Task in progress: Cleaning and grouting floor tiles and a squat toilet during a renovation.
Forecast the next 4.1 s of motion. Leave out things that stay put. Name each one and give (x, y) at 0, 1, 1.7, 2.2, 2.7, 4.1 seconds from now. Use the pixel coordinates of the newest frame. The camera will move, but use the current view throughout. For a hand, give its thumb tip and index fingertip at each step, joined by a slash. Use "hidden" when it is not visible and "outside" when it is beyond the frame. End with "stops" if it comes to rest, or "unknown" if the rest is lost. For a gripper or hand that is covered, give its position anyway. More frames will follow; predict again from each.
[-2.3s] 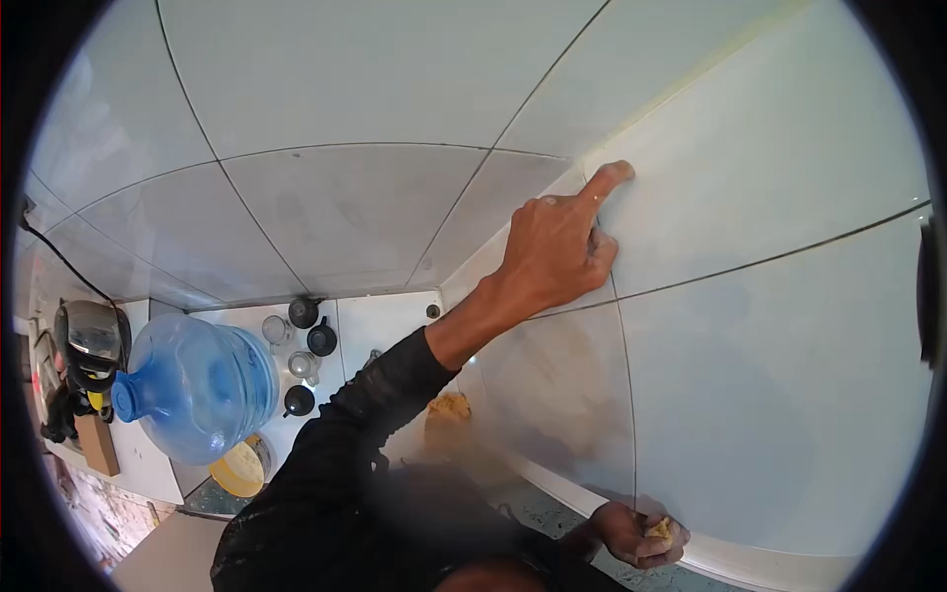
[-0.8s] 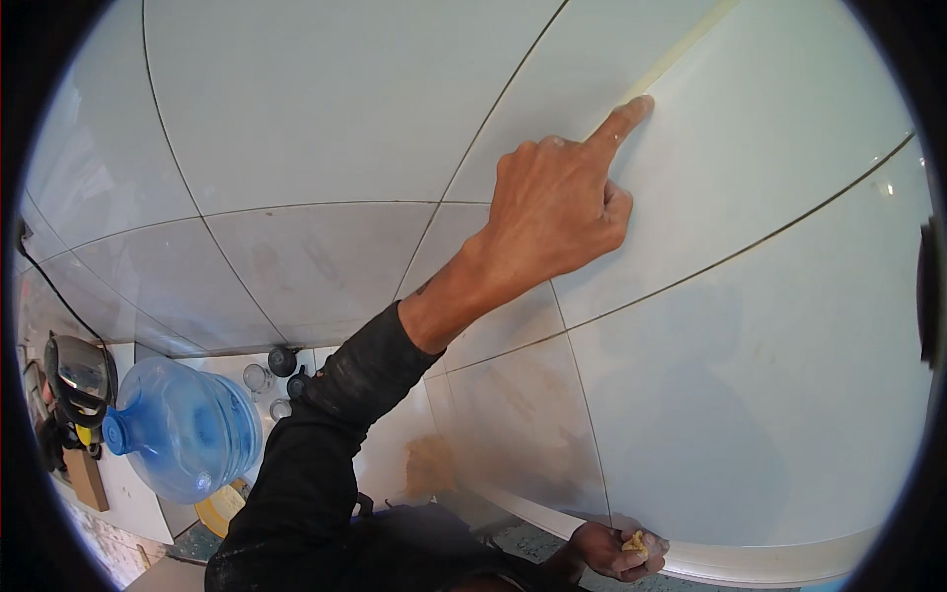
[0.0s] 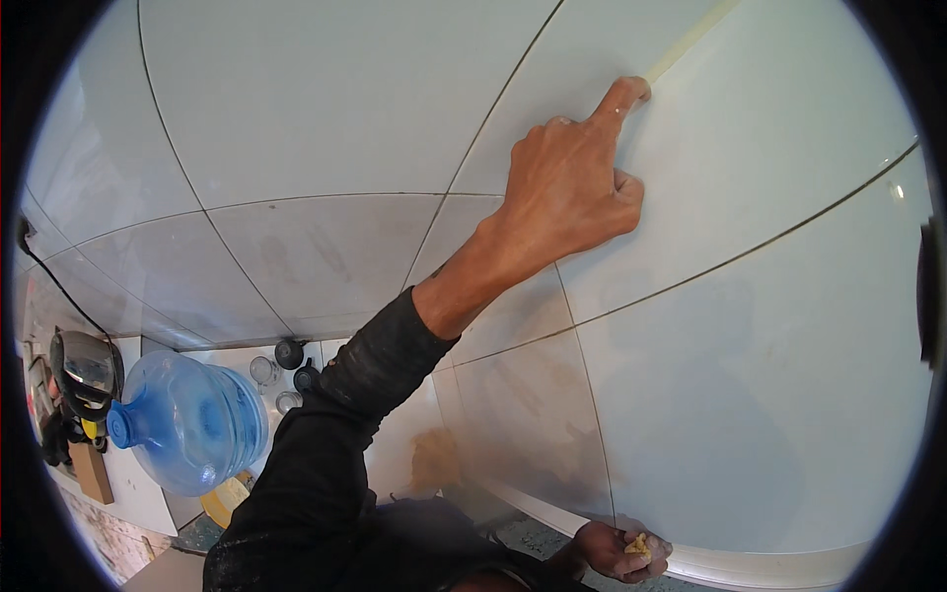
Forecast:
large yellow sponge: (435, 457) (435, 457) (435, 457) (435, 457) (437, 447) (591, 530)
small yellow sponge scrap: (638, 545) (639, 541) (622, 519) hidden hidden hidden
left hand: (606, 180)/(634, 106) (582, 204)/(607, 134) (452, 469)/(463, 468) (381, 494)/(389, 500) (341, 507)/(346, 509) (595, 541)/(591, 540)
right hand: (648, 556)/(652, 536) (652, 551)/(651, 532) (623, 528)/(619, 517) (386, 506)/(390, 495) (420, 471)/(431, 451) (589, 542)/(584, 537)

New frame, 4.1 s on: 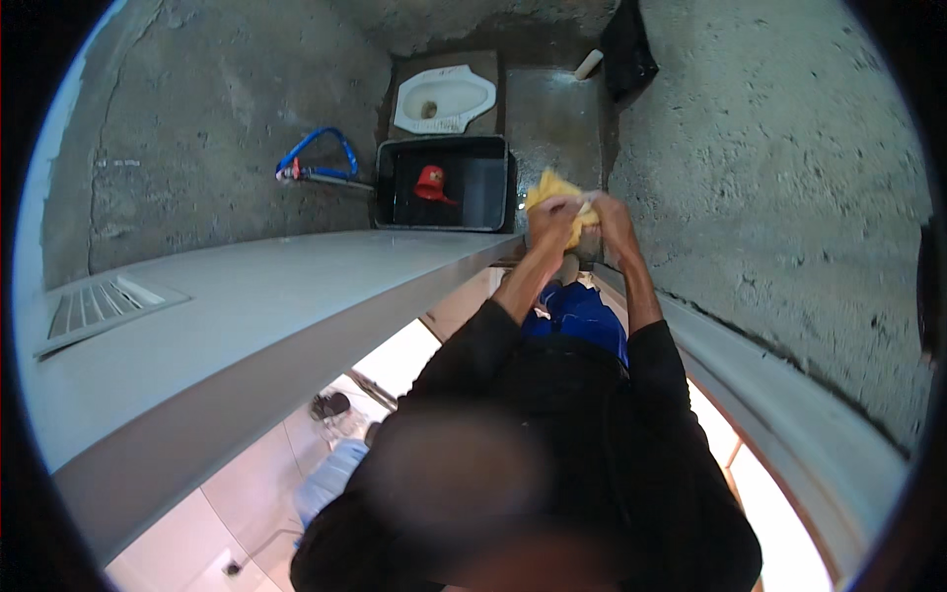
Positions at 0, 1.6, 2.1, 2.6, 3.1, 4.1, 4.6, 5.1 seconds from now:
large yellow sponge: (559, 201) (486, 42) (514, 57) (531, 132) (529, 129) (454, 107) (434, 101) (435, 111)
red plastic water dipper: (431, 184) (431, 184) (431, 184) (431, 184) (434, 174) (410, 126) (400, 102) (400, 104)
black plastic bag: (627, 52) (643, 55) (505, 71) stops
left hand: (584, 201)/(585, 202) (471, 41)/(482, 41) (513, 64)/(516, 64) (469, 229)/(468, 228) (465, 199)/(453, 204) (445, 157)/(451, 158) (438, 119)/(432, 124) (431, 126)/(426, 126)
right hand: (591, 203)/(583, 203) (660, 76)/(663, 73) (535, 67)/(517, 45) (544, 137)/(552, 132) (538, 129)/(552, 125) (456, 106)/(455, 103) (427, 107)/(424, 110) (427, 104)/(424, 107)

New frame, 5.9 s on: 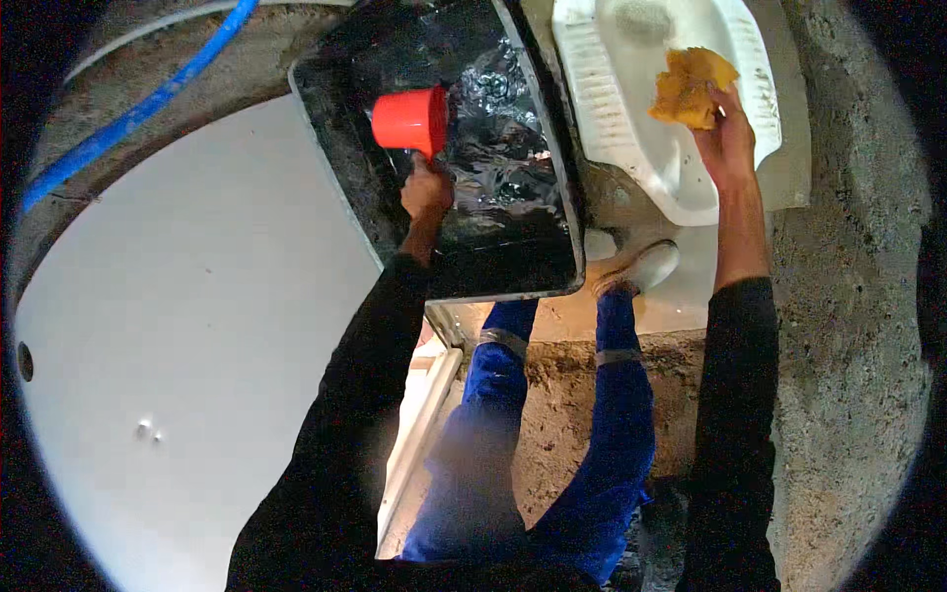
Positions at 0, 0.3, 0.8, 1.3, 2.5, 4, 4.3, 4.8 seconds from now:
large yellow sponge: (691, 87) (693, 120) (654, 83) (649, 69) (691, 131) (686, 54) (704, 79) (718, 136)
red plastic water dipper: (410, 121) (483, 126) hidden outside (451, 141) hidden (411, 132) (568, 158)
left hand: (439, 168)/(421, 159) (488, 163)/(480, 158) (503, 191)/(491, 190) (598, 110)/(584, 97) (472, 174)/(467, 165) (514, 110)/(490, 94) (445, 163)/(428, 165) (530, 201)/(534, 209)
right hand: (717, 83)/(704, 69) (713, 120)/(703, 100) (689, 77)/(643, 74) (678, 51)/(655, 31) (720, 110)/(695, 98) (698, 26)/(674, 18) (731, 52)/(705, 44) (751, 118)/(715, 102)

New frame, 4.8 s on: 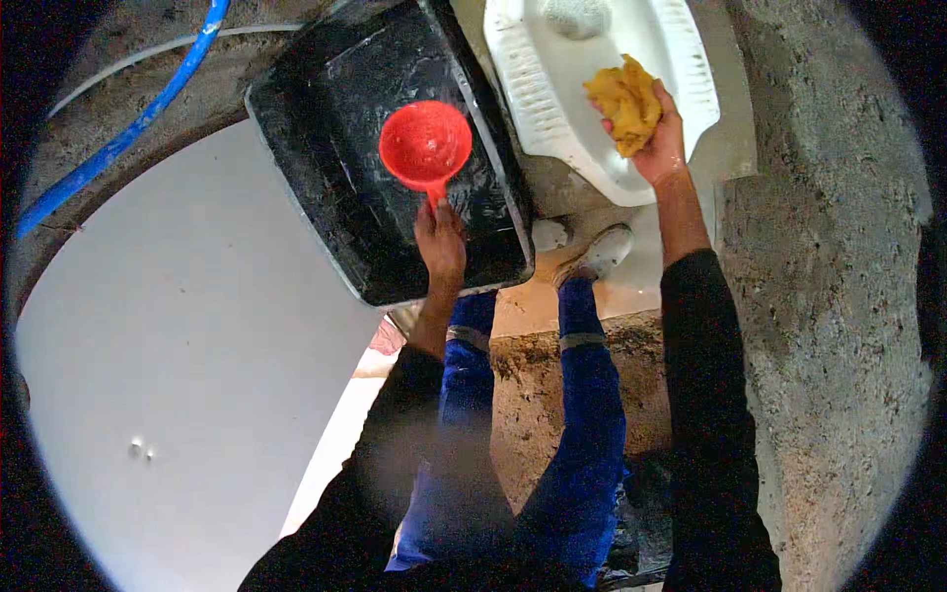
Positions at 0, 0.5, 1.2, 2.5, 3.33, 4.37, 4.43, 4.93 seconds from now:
large yellow sponge: (624, 104) (563, 64) (545, 36) (560, 68) (608, 48) (546, 61) (561, 59) (590, 59)
red plastic water dipper: (425, 145) (467, 46) (264, 99) (483, 2) (296, 121) (433, 47) (456, 24) outside
left hand: (443, 195)/(449, 203) (485, 156)/(462, 151) (324, 163)/(306, 164) (491, 119)/(468, 116) (352, 165)/(331, 166) (477, 172)/(460, 175) (490, 151)/(471, 155) (523, 111)/(516, 97)
right hand: (657, 80)/(619, 71) (566, 22)/(547, 6) (555, 0)/(547, 6) (564, 16)/(538, 15) (616, 13)/(596, 15) (563, 28)/(537, 18) (570, 26)/(546, 16) (554, 14)/(565, 6)

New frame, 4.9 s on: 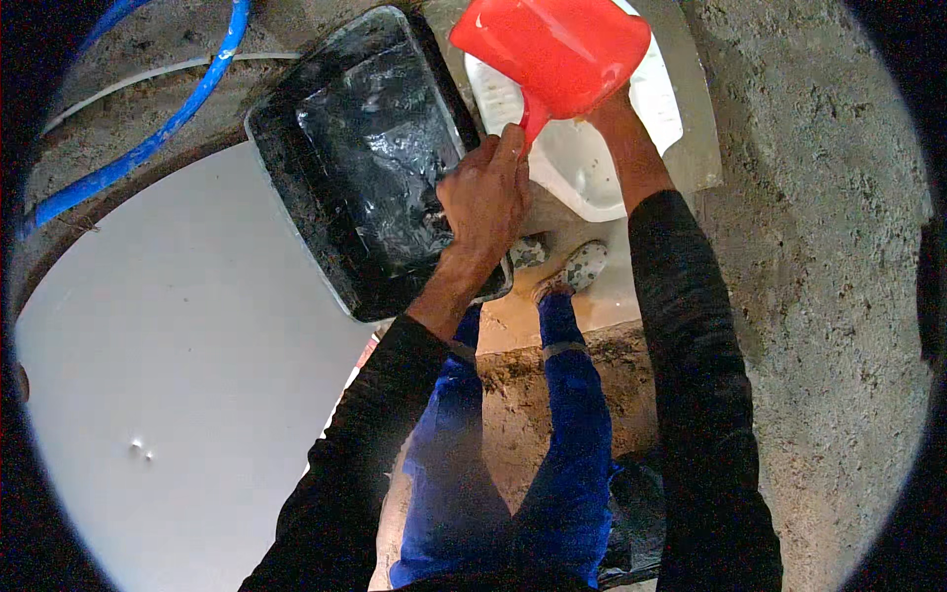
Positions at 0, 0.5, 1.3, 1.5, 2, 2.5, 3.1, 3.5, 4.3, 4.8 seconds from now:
large yellow sponge: (576, 104) (600, 103) (553, 122) (538, 115) (558, 91) (573, 66) (589, 135) (552, 116) (560, 99) (582, 68)
red plastic water dipper: (550, 47) (336, 180) (394, 163) (440, 101) (508, 39) (322, 107) (416, 169) (408, 171) (516, 38) (339, 79)
left hand: (517, 154)/(512, 143) (379, 204)/(358, 205) (413, 243)/(415, 254) (456, 211)/(440, 214) (493, 134)/(473, 133) (378, 188)/(365, 192) (430, 209)/(432, 214) (421, 252)/(420, 261) (486, 138)/(467, 137) (390, 172)/(375, 174)
right hand: (546, 64)/(557, 56) (602, 90)/(588, 77) (580, 99)/(543, 90) (551, 84)/(527, 77) (566, 45)/(557, 31) (567, 39)/(564, 33) (605, 125)/(593, 110) (578, 94)/(545, 84) (562, 53)/(558, 37) (584, 40)/(568, 44)

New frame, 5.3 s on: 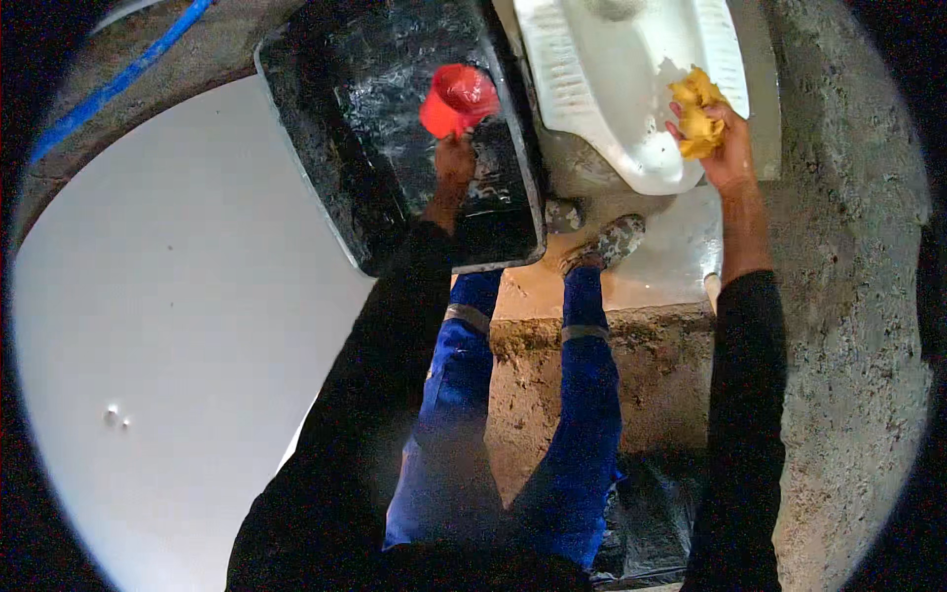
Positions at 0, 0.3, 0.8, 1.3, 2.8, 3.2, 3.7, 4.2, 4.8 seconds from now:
large yellow sponge: (697, 112) (687, 114) (633, 64) (675, 67) hidden hidden (366, 371) (258, 490) (202, 379)
red plastic water dipper: (457, 101) (473, 114) (524, 42) outside (442, 87) (442, 87) (442, 87) hidden hidden
left hand: (468, 134)/(458, 135) (489, 176)/(497, 189) (521, 153)/(502, 146) (592, 93)/(571, 76) (617, 499)/(576, 419) (520, 540)/(490, 484) (382, 496)/(381, 477) (260, 527)/(259, 519) (252, 506)/(253, 490)
right hand: (709, 105)/(691, 80) (705, 109)/(680, 80) (654, 27)/(623, 19) (648, 14)/(656, 1) unknown

